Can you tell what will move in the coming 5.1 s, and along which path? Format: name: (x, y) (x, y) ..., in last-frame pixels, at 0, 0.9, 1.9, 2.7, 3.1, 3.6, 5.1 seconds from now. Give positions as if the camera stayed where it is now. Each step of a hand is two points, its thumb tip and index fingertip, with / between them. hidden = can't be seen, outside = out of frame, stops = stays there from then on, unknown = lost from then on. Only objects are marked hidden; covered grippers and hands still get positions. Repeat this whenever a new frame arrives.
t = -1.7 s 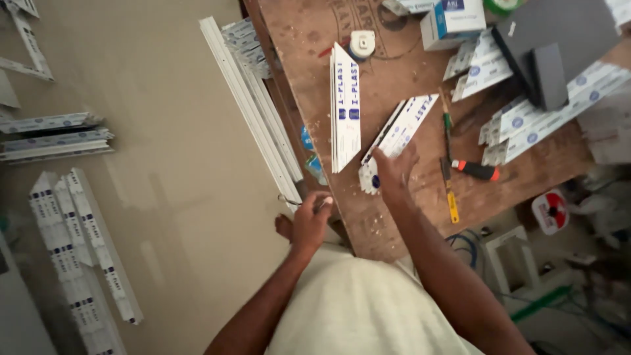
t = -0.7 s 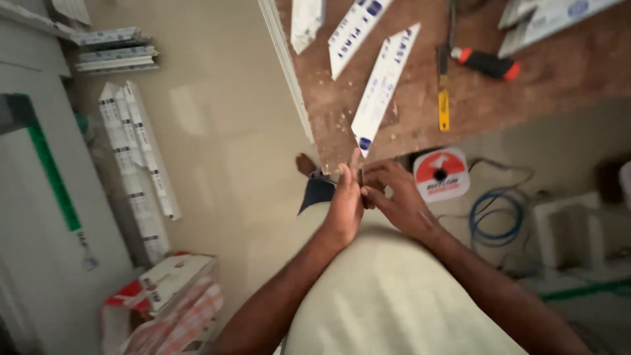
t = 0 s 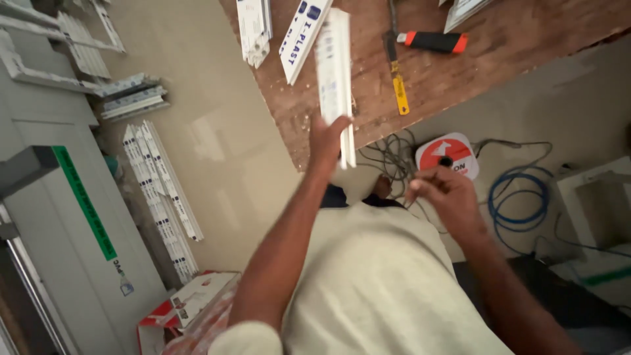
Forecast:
white mitred PVC profile with black brush edge: (336, 84) (204, 135) (155, 148) (273, 141) (289, 137) (304, 128) (323, 121)
long grey weather strip: (410, 187) (323, 201) (249, 213) (266, 221) (281, 210) (300, 178) (305, 193)
left hand: (351, 118)/(331, 107) (256, 154)/(246, 147) (188, 175)/(187, 166) (266, 153)/(273, 142) (275, 146)/(287, 139) (285, 174)/(291, 165) (300, 174)/(303, 159)
right hand: (417, 181)/(414, 179) (327, 209)/(333, 208) (252, 226)/(261, 194) (294, 149)/(276, 133) (296, 157)/(284, 136) (306, 160)/(296, 146) (404, 92)/(408, 81)

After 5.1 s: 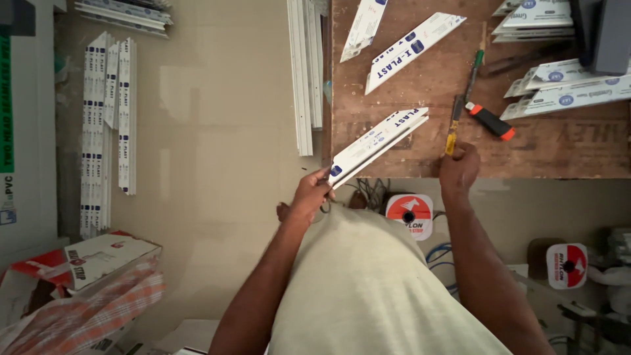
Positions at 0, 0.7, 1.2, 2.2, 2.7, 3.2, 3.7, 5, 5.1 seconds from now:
white mitred PVC profile with black brush edge: (379, 145) (374, 141) (372, 126) (368, 128) (371, 132) (379, 136) (375, 151) (263, 136) (251, 144)
yellow-handled blade: (454, 127) (449, 140) (371, 156) (324, 164) (325, 163) (450, 120) (458, 122) stops
long grey weather strip: (326, 204) (329, 177) (335, 175) (313, 160) (313, 160) (324, 154) (303, 166) (332, 172) (325, 180)
left hand: (330, 185)/(336, 170) (336, 174)/(329, 148) (333, 161)/(311, 144) (318, 159)/(318, 158) (317, 156)/(317, 156) (339, 150)/(323, 147) (338, 181)/(328, 166) (296, 158)/(307, 140) (268, 149)/(288, 138)
right hand: (452, 151)/(459, 144) (445, 162)/(450, 155) (405, 181)/(400, 164) (365, 182)/(343, 163) (361, 179)/(337, 160) (459, 148)/(458, 138) (353, 186)/(344, 172) (342, 164)/(334, 145) (325, 189)/(317, 168)

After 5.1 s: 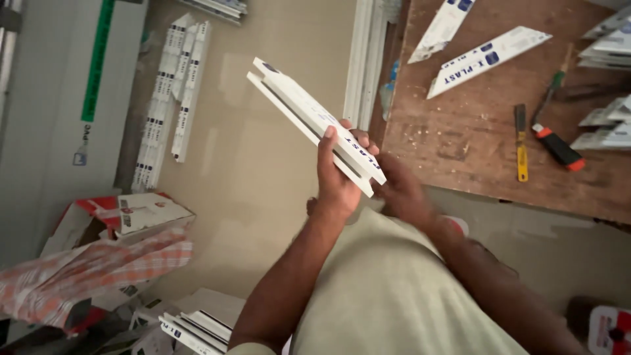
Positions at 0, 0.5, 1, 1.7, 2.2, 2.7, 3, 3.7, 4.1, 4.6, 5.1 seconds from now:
white mitred PVC profile with black brush edge: (315, 124) (264, 132) (249, 129) (277, 111) (389, 126) (417, 148) (428, 155) (434, 143) (432, 146) (424, 141) (421, 125)
long grey weather strip: (375, 173) (352, 185) (355, 190) (366, 189) (361, 217) (360, 227) (362, 223) (361, 192) (365, 195) (360, 173) (335, 154)
left hand: (331, 131)/(350, 125) (290, 137)/(303, 133) (276, 136)/(273, 130) (303, 131)/(294, 127) (373, 142)/(370, 139) (389, 153)/(387, 159) (392, 159)/(395, 168) (359, 176)/(366, 179) (364, 184)/(367, 178) (378, 173)/(371, 161) (361, 152)/(356, 146)
right hand: (371, 183)/(367, 161) (360, 194)/(359, 193) (367, 201)/(369, 198) (368, 200)/(375, 173) (381, 182)/(381, 154) (411, 176)/(411, 165) (401, 190)/(401, 178) (419, 160)/(409, 141) (419, 160)/(409, 144) (432, 147)/(449, 117) (515, 163)/(517, 155)

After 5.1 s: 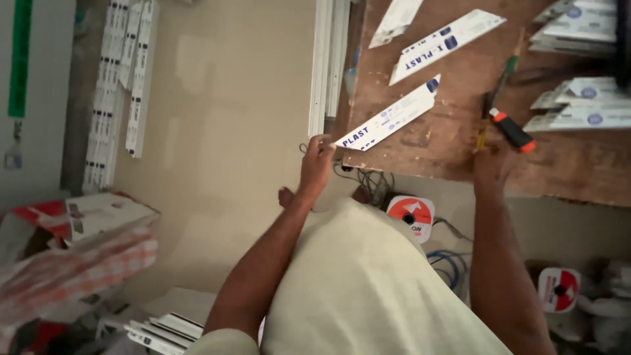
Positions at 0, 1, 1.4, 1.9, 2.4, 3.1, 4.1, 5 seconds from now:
white mitred PVC profile with black brush edge: (392, 118) (367, 134) (367, 134) (387, 134) (398, 143) (397, 143) (431, 127) (338, 59)
white mitred I-PLAST PVC profile: (444, 43) (444, 43) (444, 43) (444, 43) (444, 43) (444, 43) (444, 43) (436, 64)
yellow-handled blade: (483, 124) (332, 149) (342, 147) (451, 124) stops
long grey weather strip: (306, 149) (317, 149) (298, 140) (333, 157) (301, 155) (308, 152) (356, 146) (328, 110)
left hand: (333, 146)/(327, 139) (327, 145)/(326, 146) (299, 134)/(301, 134) (352, 159)/(337, 143) (352, 167)/(344, 148) (353, 166)/(344, 144) (372, 154)/(366, 147) (338, 108)/(337, 118)
right hand: (483, 149)/(485, 141) (364, 163)/(347, 146) (373, 160)/(362, 147) (421, 162)/(433, 140) (375, 163)/(376, 158) (389, 147)/(388, 139) (410, 135)/(420, 130) (424, 60)/(468, 75)

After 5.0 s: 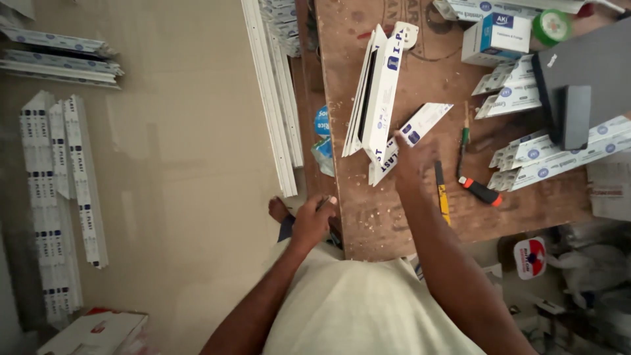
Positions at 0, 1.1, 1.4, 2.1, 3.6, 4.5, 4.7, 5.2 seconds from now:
white mitred I-PLAST PVC profile: (411, 136) (401, 223) (401, 223) (401, 223) (405, 214) (489, 280) (483, 282) (468, 274)
long grey weather strip: (323, 203) (299, 323) (241, 321) (348, 303) (496, 244) (511, 329) stops
left hand: (334, 202)/(333, 206) outside unknown
right hand: (399, 133)/(441, 138) (381, 296)/(378, 291) (428, 282)/(428, 277) (446, 312)/(446, 307) (500, 254)/(493, 250) (512, 336)/(521, 338) stops

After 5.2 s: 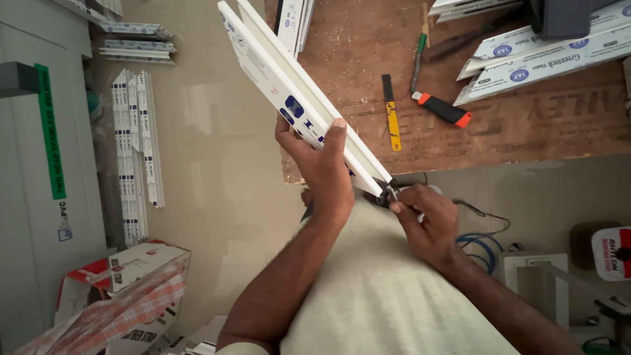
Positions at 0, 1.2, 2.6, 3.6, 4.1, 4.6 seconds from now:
white mitred I-PLAST PVC profile: (301, 97) (290, 99) (333, 143) (304, 133) (300, 129) (292, 131)
long grey weather strip: (390, 191) (383, 184) (323, 226) (276, 219) (273, 215) (272, 209)
left hand: (340, 125)/(289, 107) (333, 126)/(284, 110) (331, 149)/(321, 133) (272, 178)/(281, 169) (278, 178)/(281, 174) (275, 182)/(262, 153)
right hand: (394, 202)/(399, 201) (387, 189)/(390, 190) (360, 152)/(343, 138) (298, 168)/(294, 157) (300, 158)/(290, 141) (316, 152)/(310, 133)

